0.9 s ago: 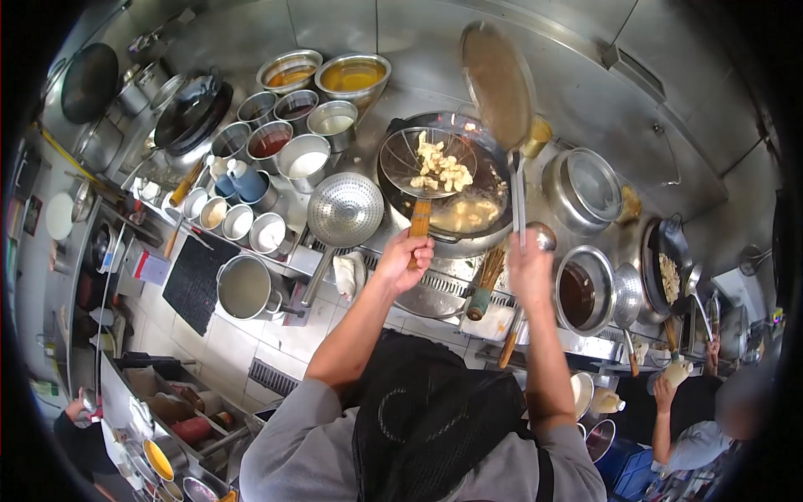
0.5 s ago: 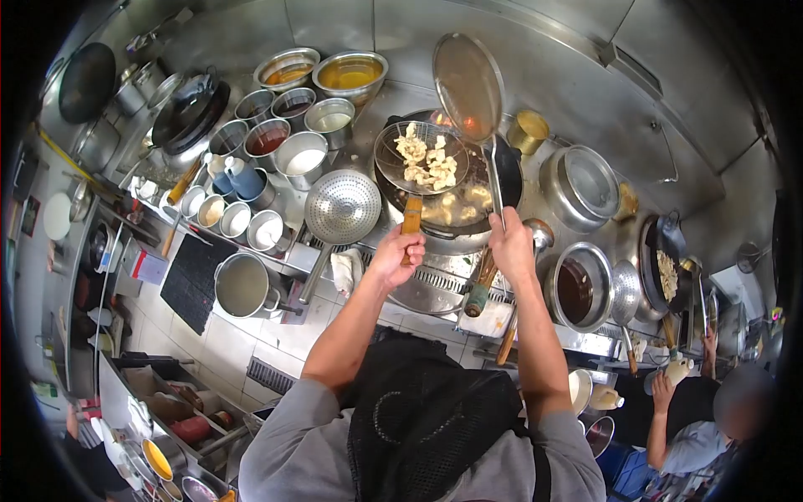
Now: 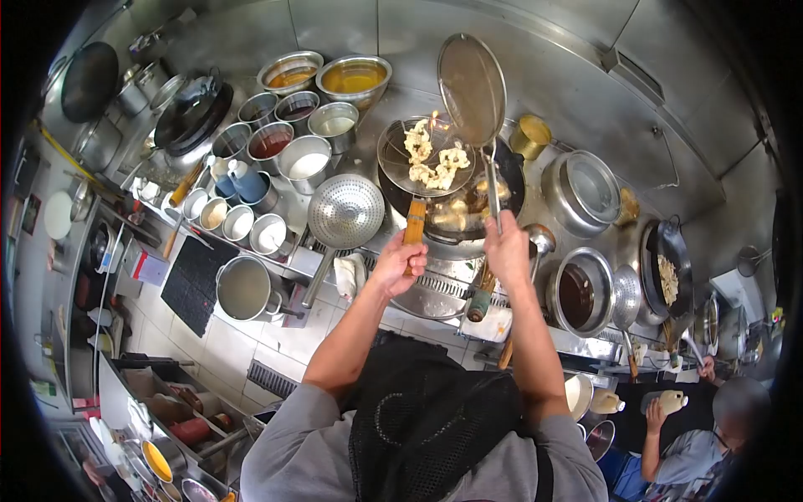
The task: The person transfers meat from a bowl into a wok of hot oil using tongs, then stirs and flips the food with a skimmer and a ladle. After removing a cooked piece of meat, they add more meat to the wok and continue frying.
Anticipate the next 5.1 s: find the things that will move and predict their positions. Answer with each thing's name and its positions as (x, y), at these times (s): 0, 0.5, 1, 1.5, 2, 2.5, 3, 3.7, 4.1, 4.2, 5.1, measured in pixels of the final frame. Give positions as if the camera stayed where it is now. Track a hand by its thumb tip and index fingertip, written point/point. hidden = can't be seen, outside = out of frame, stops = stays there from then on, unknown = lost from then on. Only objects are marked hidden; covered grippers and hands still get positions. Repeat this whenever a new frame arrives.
wire spider strainer with wooden handle: (425, 161) (423, 163) (421, 167) (421, 156) (419, 145) (434, 149) (410, 132) (401, 138) (399, 138) (402, 137) (406, 136)
fine mesh skimmer with metal handle: (472, 93) (441, 138) (443, 147) (458, 152) (531, 163) (474, 168) (534, 185) (488, 169) (537, 186) (538, 187) (477, 161)
batch of fried meat pieces: (434, 159) (425, 170) (435, 175) (438, 174) (454, 176) (454, 176) (454, 176) (454, 176) (454, 176) (454, 176) (439, 181)
left hand: (422, 245)/(418, 230) (424, 244)/(418, 230) (412, 246)/(408, 231) (399, 244)/(390, 216) (390, 234)/(385, 202) (396, 245)/(393, 213) (381, 243)/(372, 211) (376, 255)/(365, 225) (368, 240)/(361, 208) (369, 234)/(363, 201) (378, 238)/(370, 208)
right hand: (485, 219)/(491, 227) (471, 238)/(477, 241) (481, 236)/(486, 237) (487, 249)/(490, 250) (535, 255)/(539, 261) (484, 260)/(486, 268) (530, 284)/(531, 297) (503, 272)/(508, 279) (526, 285)/(525, 297) (528, 284)/(526, 295) (487, 240)/(487, 252)

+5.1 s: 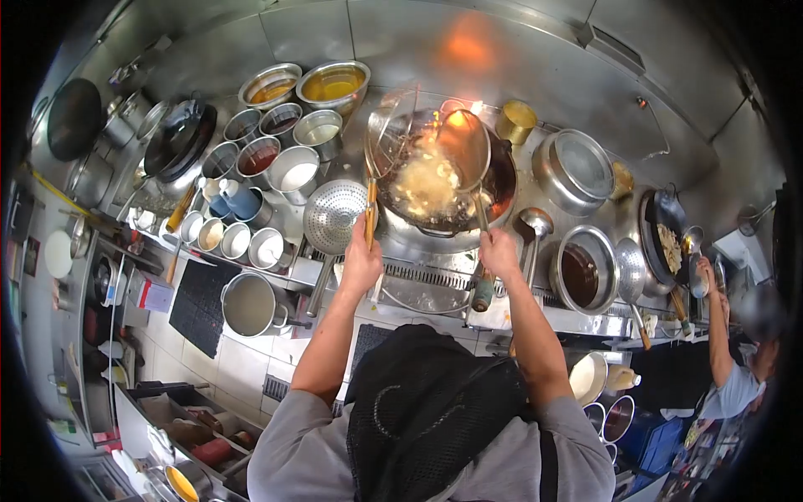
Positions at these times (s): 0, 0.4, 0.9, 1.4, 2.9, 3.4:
wire spider strainer with wooden handle: (389, 136) (375, 133) (377, 121) (384, 114) (434, 174) (428, 171)
fine mesh skimmer with metal handle: (463, 152) (429, 147) (464, 155) (452, 171) (526, 155) (460, 160)
batch of fried meat pieces: (427, 176) (422, 189) (415, 177) (427, 172) (459, 185) (440, 181)
left hand: (373, 240)/(361, 211) (370, 238)/(356, 211) (358, 223)/(349, 195) (364, 215)/(355, 185) (374, 259)/(380, 223) (425, 247)/(415, 220)
right hand: (482, 229)/(484, 241) (466, 243)/(471, 249) (493, 267)/(494, 279) (491, 278)/(495, 284) (543, 240)/(544, 246) (470, 237)/(468, 247)

